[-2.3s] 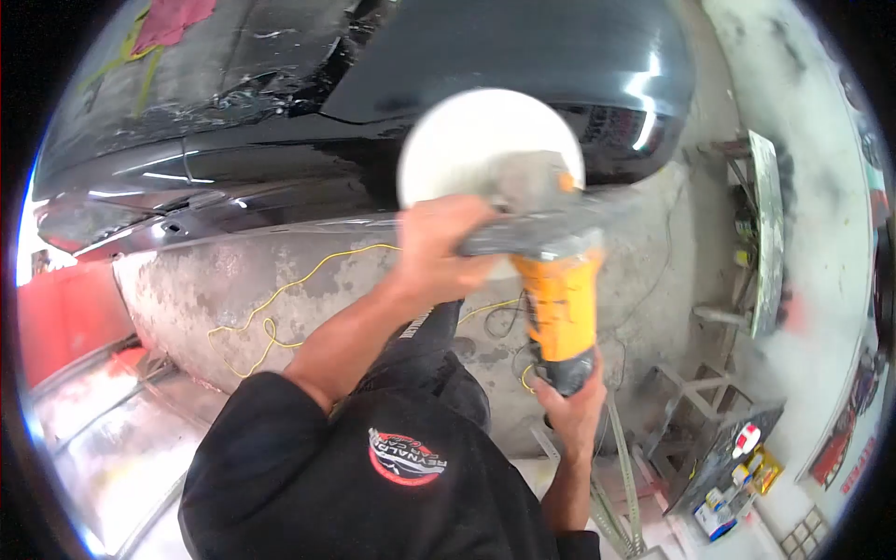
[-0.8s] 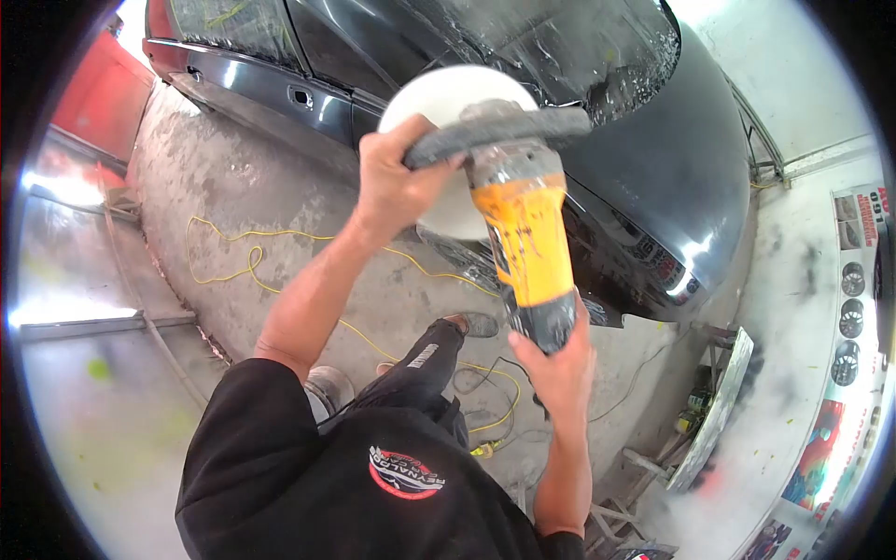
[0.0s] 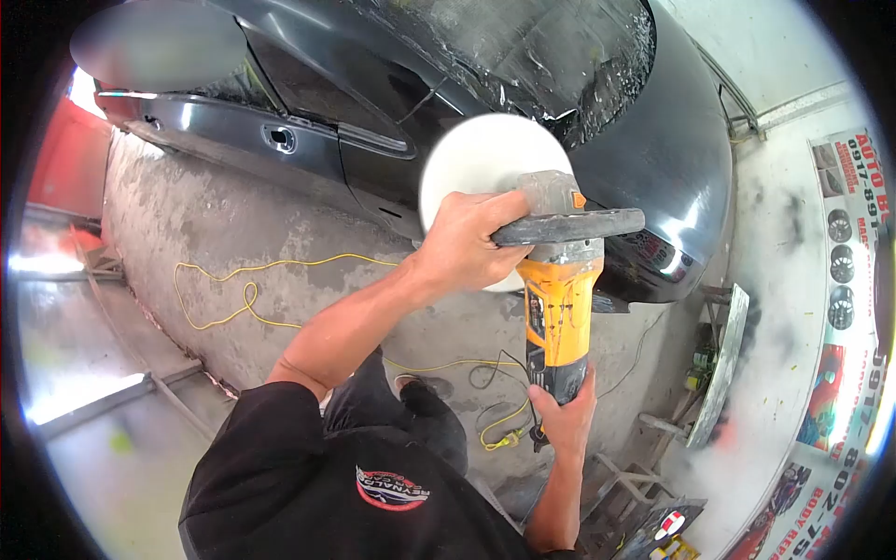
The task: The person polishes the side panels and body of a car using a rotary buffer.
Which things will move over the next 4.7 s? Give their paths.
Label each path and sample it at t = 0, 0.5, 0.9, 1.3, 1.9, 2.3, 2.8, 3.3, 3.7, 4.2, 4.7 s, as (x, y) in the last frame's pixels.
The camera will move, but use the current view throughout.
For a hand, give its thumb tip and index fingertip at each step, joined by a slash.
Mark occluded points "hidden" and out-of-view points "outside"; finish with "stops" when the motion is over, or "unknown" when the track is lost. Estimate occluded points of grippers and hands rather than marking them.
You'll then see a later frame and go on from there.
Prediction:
orange rotary buffer with white pad: (550, 245) (338, 121) (426, 210) (499, 271) (344, 181) (434, 248) (578, 331) (591, 342) (428, 283) (454, 313) (392, 285)
left hand: (525, 241)/(518, 228) (238, 113)/(220, 100) (361, 259)/(380, 206) (470, 291)/(460, 276) (270, 182)/(264, 153) (395, 254)/(401, 243) (588, 333)/(599, 326) (609, 343)/(624, 337) (409, 295)/(419, 297) (439, 334)/(455, 334) (365, 303)/(380, 305)
right hand: (532, 390)/(575, 351) (341, 318)/(429, 261) (404, 381)/(475, 337) (429, 405)/(478, 384) (277, 326)/(343, 309) (326, 343)/(380, 336) (479, 387)/(506, 387) (502, 381)/(521, 381) (336, 339)/(380, 340) (363, 350)/(395, 349) (311, 328)/(342, 327)

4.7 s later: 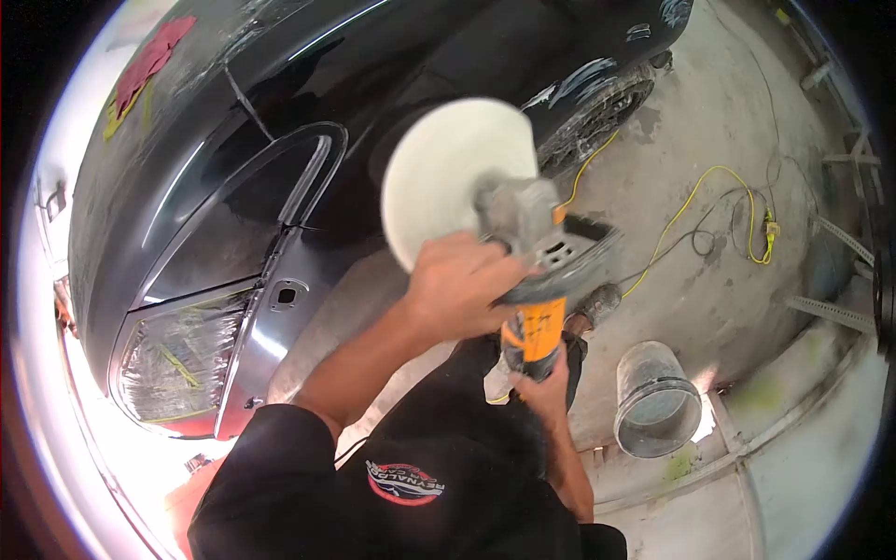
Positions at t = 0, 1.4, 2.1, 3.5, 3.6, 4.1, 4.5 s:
orange rotary buffer with white pad: (515, 238) (417, 293) (413, 323) (571, 199) (593, 188) (547, 231) (629, 162)
left hand: (506, 293)/(517, 274) (371, 377)/(366, 349) (404, 379)/(406, 367) (581, 213)/(590, 201) (608, 191)/(614, 177) (569, 256)/(575, 246) (662, 170)/(667, 155)
right hand: (512, 375)/(539, 333) (459, 410)/(509, 358) (427, 416)/(448, 376) (526, 327)/(547, 297) (545, 307)/(561, 281) (512, 349)/(528, 317) (581, 278)/(593, 257)

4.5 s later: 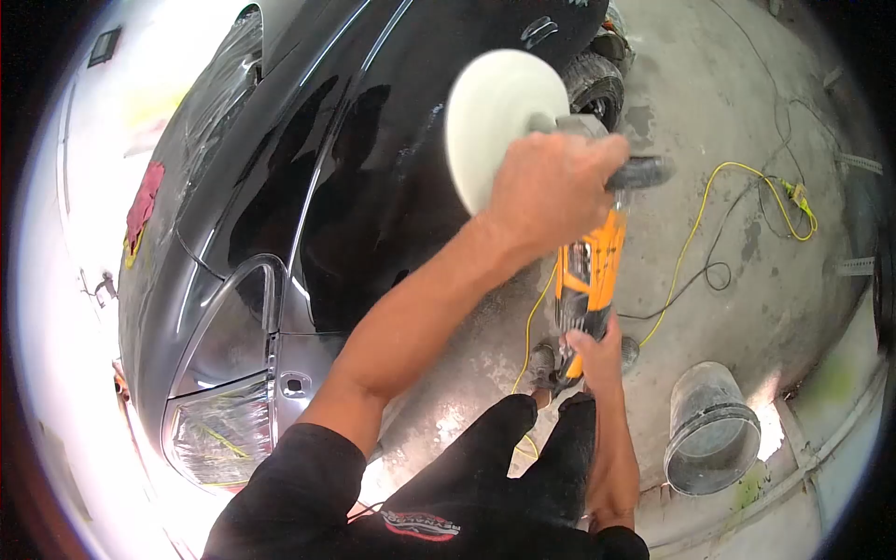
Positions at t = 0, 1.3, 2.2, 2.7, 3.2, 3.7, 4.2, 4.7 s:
orange rotary buffer with white pad: (574, 189) (561, 239) (670, 87) (673, 79) (612, 166) (676, 74) (681, 18) (682, 8)
left hand: (600, 189)/(595, 167) (609, 221)/(613, 207) (691, 57)/(691, 45) (692, 44)/(692, 33) (657, 151)/(661, 132) (696, 39)/(694, 26) outside outside
right hand: (565, 334)/(579, 305) (550, 378)/(550, 350) (690, 218)/(682, 209) (695, 207)/(689, 199) (622, 342)/(616, 308) (691, 204)/(685, 191) (719, 137)/(713, 129) (723, 119)/(719, 116)

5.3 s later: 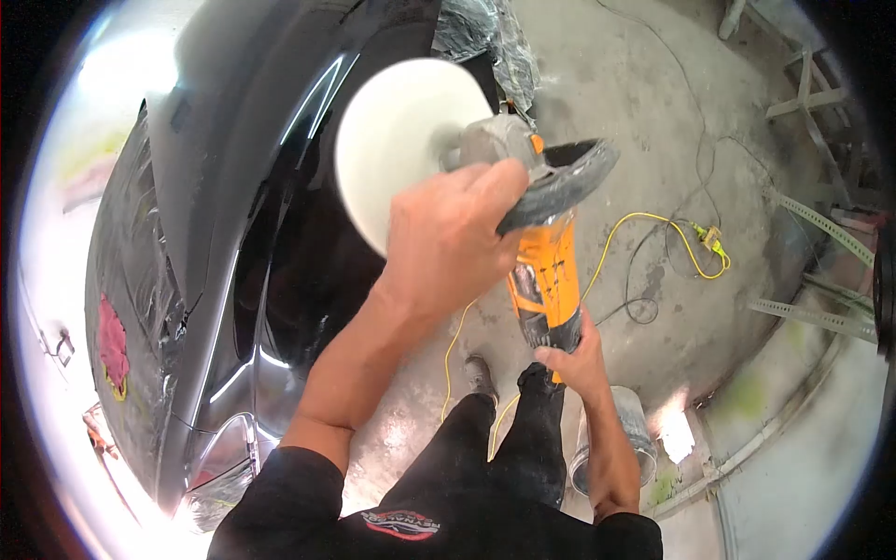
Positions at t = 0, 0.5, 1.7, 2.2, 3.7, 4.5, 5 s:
orange rotary buffer with white pad: (504, 189) (471, 283) (517, 185) (509, 191) (497, 202) (501, 209) (501, 233)
left hand: (510, 218)/(498, 205) (474, 335)/(482, 318) (521, 203)/(507, 189) (509, 204)/(498, 182) (497, 209)/(482, 191) (508, 218)/(505, 187) (515, 256)/(502, 234)
right hand: (536, 351)/(554, 301) (505, 414)/(523, 364) (554, 344)/(572, 296) (552, 349)/(569, 304) (546, 363)/(566, 317) (547, 371)/(562, 325) (545, 387)/(561, 342)

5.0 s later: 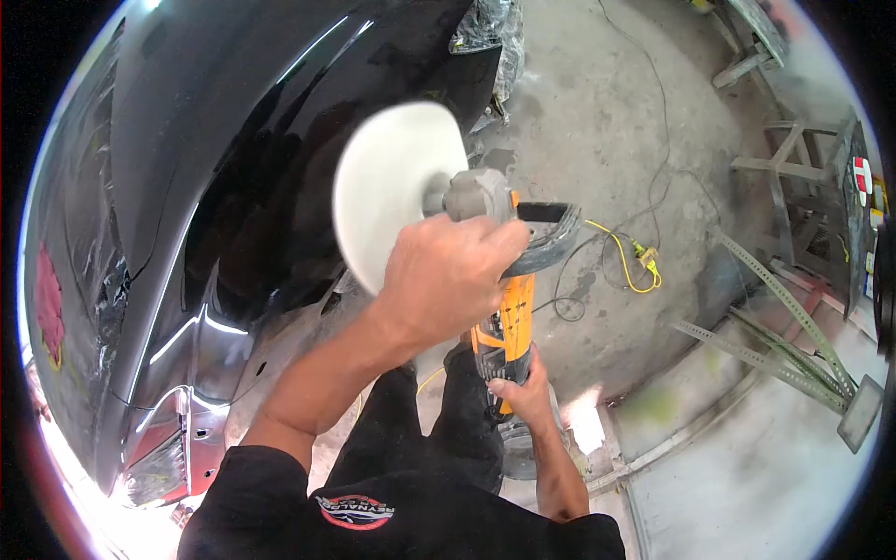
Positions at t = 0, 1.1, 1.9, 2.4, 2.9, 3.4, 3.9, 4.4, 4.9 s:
orange rotary buffer with white pad: (476, 235) (398, 300) (459, 243) (448, 278) (475, 248) (352, 364) (311, 407) (379, 326) (434, 229)
left hand: (499, 269)/(495, 251) (399, 377)/(419, 354) (466, 296)/(478, 290) (461, 319)/(467, 311) (504, 264)/(511, 253) (345, 425)/(353, 416) (297, 474)/(305, 469) (366, 388)/(351, 394) (433, 254)/(418, 235)
right hand: (490, 381)/(505, 340) (427, 423)/(449, 372) (463, 381)/(482, 334) (444, 402)/(457, 360) (457, 366)/(467, 337) (376, 452)/(394, 414) (348, 475)/(364, 438) (406, 435)/(434, 391) (461, 366)/(487, 331)

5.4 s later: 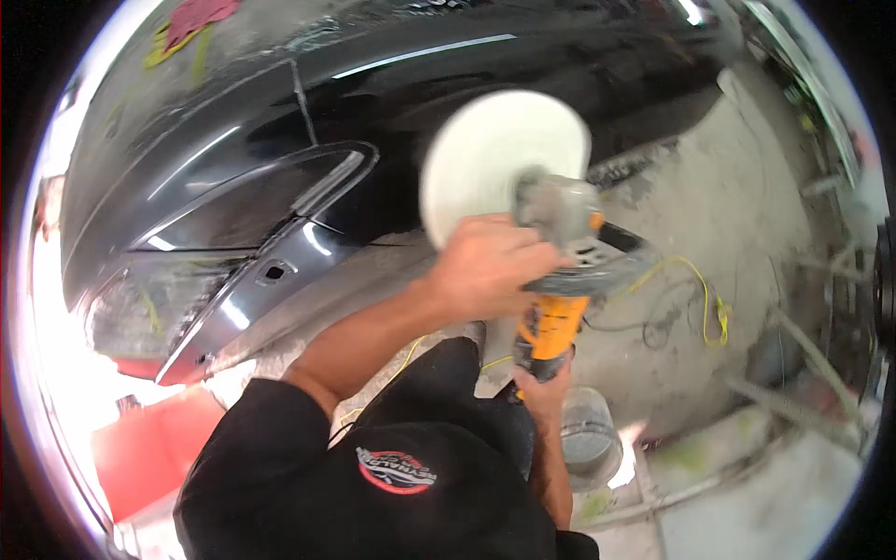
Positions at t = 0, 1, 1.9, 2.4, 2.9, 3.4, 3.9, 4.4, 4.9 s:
orange rotary buffer with white pad: (549, 235) (594, 208) (440, 292) (506, 247) (355, 326) (394, 318) (522, 261) (560, 254) (608, 237)
left hand: (531, 288)/(558, 266) (582, 243)/(593, 228) (396, 353)/(383, 347) (460, 312)/(465, 298) (346, 384)/(330, 380) (385, 379)/(388, 372) (528, 305)/(542, 302) (563, 286)/(578, 281) (618, 266)/(632, 254)
right hand: (514, 369)/(545, 337) (557, 338)/(596, 308) (453, 396)/(494, 362) (488, 367)/(530, 337) (389, 410)/(420, 366) (399, 407)/(424, 367) (472, 366)/(507, 334) (511, 362)/(530, 331) (549, 347)/(570, 321)

